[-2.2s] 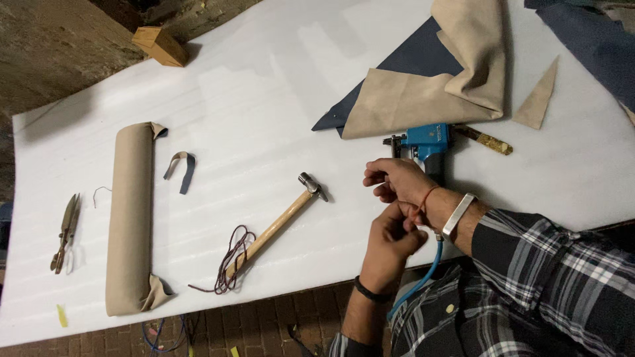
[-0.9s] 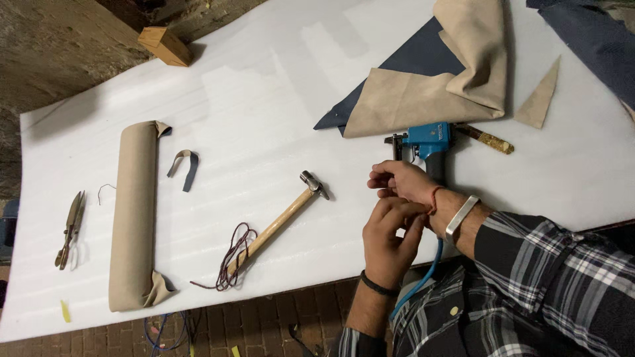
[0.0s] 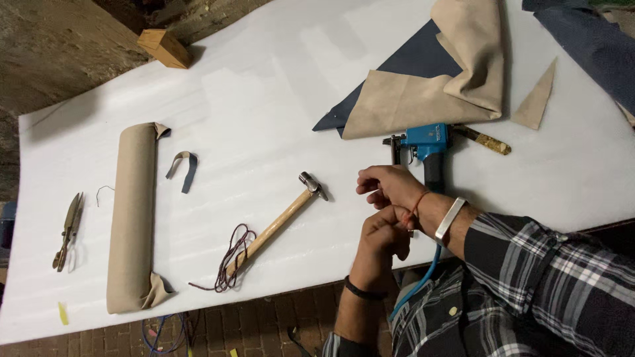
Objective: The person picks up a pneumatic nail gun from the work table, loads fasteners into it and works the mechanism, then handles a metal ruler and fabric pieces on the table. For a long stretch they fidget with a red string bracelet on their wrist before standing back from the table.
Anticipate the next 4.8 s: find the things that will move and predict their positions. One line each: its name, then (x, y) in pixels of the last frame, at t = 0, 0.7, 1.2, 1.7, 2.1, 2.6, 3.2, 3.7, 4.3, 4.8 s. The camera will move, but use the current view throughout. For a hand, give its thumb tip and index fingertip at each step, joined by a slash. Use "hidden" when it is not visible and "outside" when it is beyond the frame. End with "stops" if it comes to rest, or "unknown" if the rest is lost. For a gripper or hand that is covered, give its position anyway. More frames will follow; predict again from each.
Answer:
left hand: (405, 230)/(408, 225) (404, 219)/(410, 218) (415, 225)/(411, 224) (411, 221)/(405, 219) (419, 225)/(413, 225) (424, 220)/(418, 218) (419, 205)/(377, 183) (417, 207)/(380, 184) (426, 231)/(415, 222) (434, 231)/(439, 243)
right hand: (364, 172)/(363, 182) (369, 170)/(369, 178) (368, 172)/(368, 180) (368, 170)/(368, 177) (368, 175)/(367, 184) (387, 176)/(385, 185) (448, 161)/(446, 164) (447, 160)/(451, 169) (449, 164)/(455, 175) (439, 178)/(448, 180)

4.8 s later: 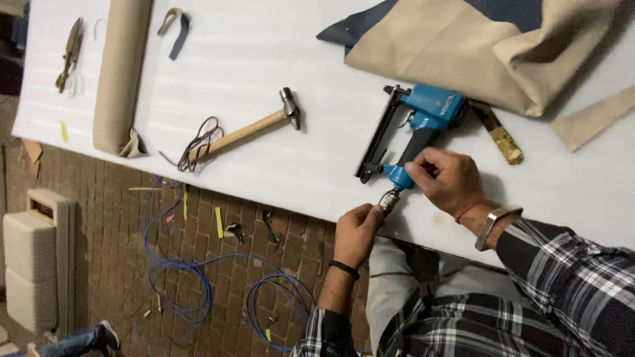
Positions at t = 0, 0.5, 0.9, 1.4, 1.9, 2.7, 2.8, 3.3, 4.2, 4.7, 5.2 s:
left hand: (379, 209)/(379, 221) (381, 182)/(388, 200) (364, 189)/(369, 206) (359, 196)/(379, 193) (359, 197)/(379, 189) (380, 188)/(384, 187) (369, 186)/(381, 188) (361, 189)/(373, 187) (367, 195)/(373, 183) (370, 199)/(364, 196) (367, 199)/(372, 193)
right hand: (406, 163)/(416, 168) (365, 142)/(377, 145) stops

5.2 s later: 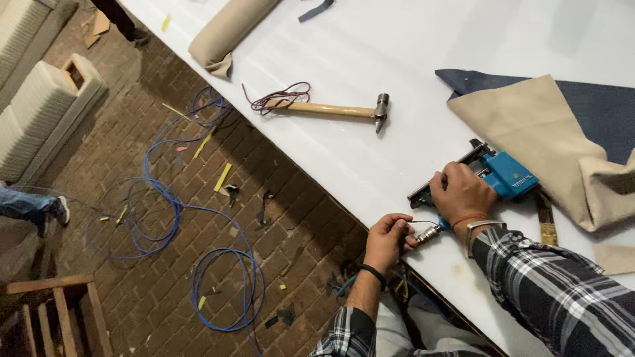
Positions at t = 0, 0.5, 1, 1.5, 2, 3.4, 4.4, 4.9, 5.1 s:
metal ruler with yellowish taped end: (544, 207) (544, 207) (544, 207) (544, 207) (544, 207) (544, 207) (547, 236) (543, 268) (533, 275)
left hand: (404, 220)/(410, 218) (419, 221)/(416, 219) (420, 222)/(410, 210) (406, 216)/(413, 212) (408, 217)/(412, 217) (412, 219)/(415, 223) (414, 224)/(415, 222) (411, 216)/(413, 218) (412, 216)/(412, 217)
right hand: (436, 174)/(446, 178) (438, 174)/(449, 179) (436, 174)/(446, 179) (436, 174)/(446, 179) (437, 174)/(446, 179) (437, 173)/(446, 179) (540, 255)/(551, 251) (530, 328)/(528, 322) (529, 353)/(527, 347)

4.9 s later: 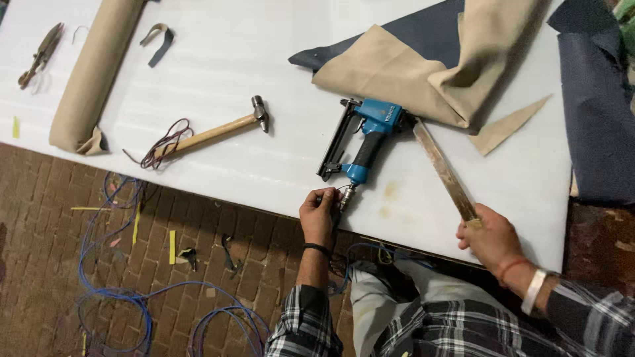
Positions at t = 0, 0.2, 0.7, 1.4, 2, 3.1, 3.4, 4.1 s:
metal ruler with yellowish taped end: (446, 176) (442, 185) (366, 191) (363, 186) (316, 172) (284, 159) (271, 166) (277, 173)
left hand: (331, 190)/(334, 190) (331, 190)/(333, 190) (331, 190)/(332, 192) (329, 190)/(332, 192) (294, 222)/(301, 216) (147, 248)/(182, 217) (131, 260)/(160, 221) (150, 266)/(180, 228)
right hand: (461, 229)/(459, 225) (470, 250)/(467, 246) (405, 211)/(408, 213) (394, 213)/(400, 215) (337, 210)/(343, 205) (288, 213)/(292, 212) (280, 220)/(282, 221) (284, 229)/(289, 233)

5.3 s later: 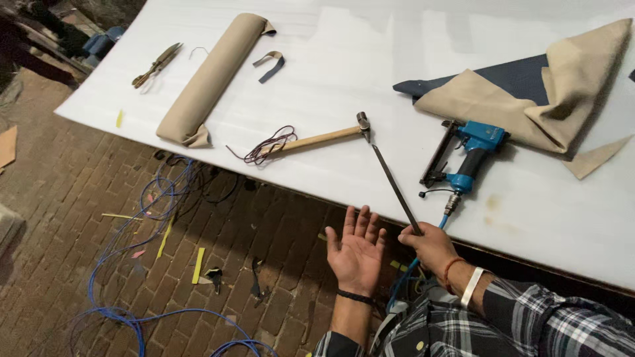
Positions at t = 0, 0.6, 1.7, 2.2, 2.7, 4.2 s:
metal ruler with yellowish taped end: (397, 192) (472, 200) (474, 201) (454, 201) (448, 201) (426, 196)
left hand: (328, 226)/(353, 205) (402, 214)/(400, 207) (453, 180)/(444, 173) (447, 189)/(438, 183) (447, 194)/(435, 189) (454, 206)/(444, 203)
right hand: (403, 235)/(405, 238) (518, 214)/(520, 206) (516, 201)/(512, 199) (501, 202)/(497, 204) (497, 202)/(497, 204) (468, 199)/(479, 201)

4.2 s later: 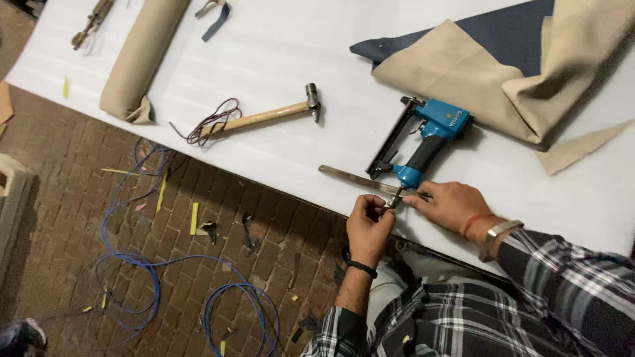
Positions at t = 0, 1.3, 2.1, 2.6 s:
metal ruler with yellowish taped end: (376, 185) (355, 149) stops
left hand: (391, 209)/(382, 204) (304, 230)/(303, 225) (228, 249)/(226, 240) (199, 282)/(193, 255)
right hand: (407, 202)/(425, 200) (320, 256)/(323, 248) (231, 275)/(226, 244) (221, 289)/(197, 254)

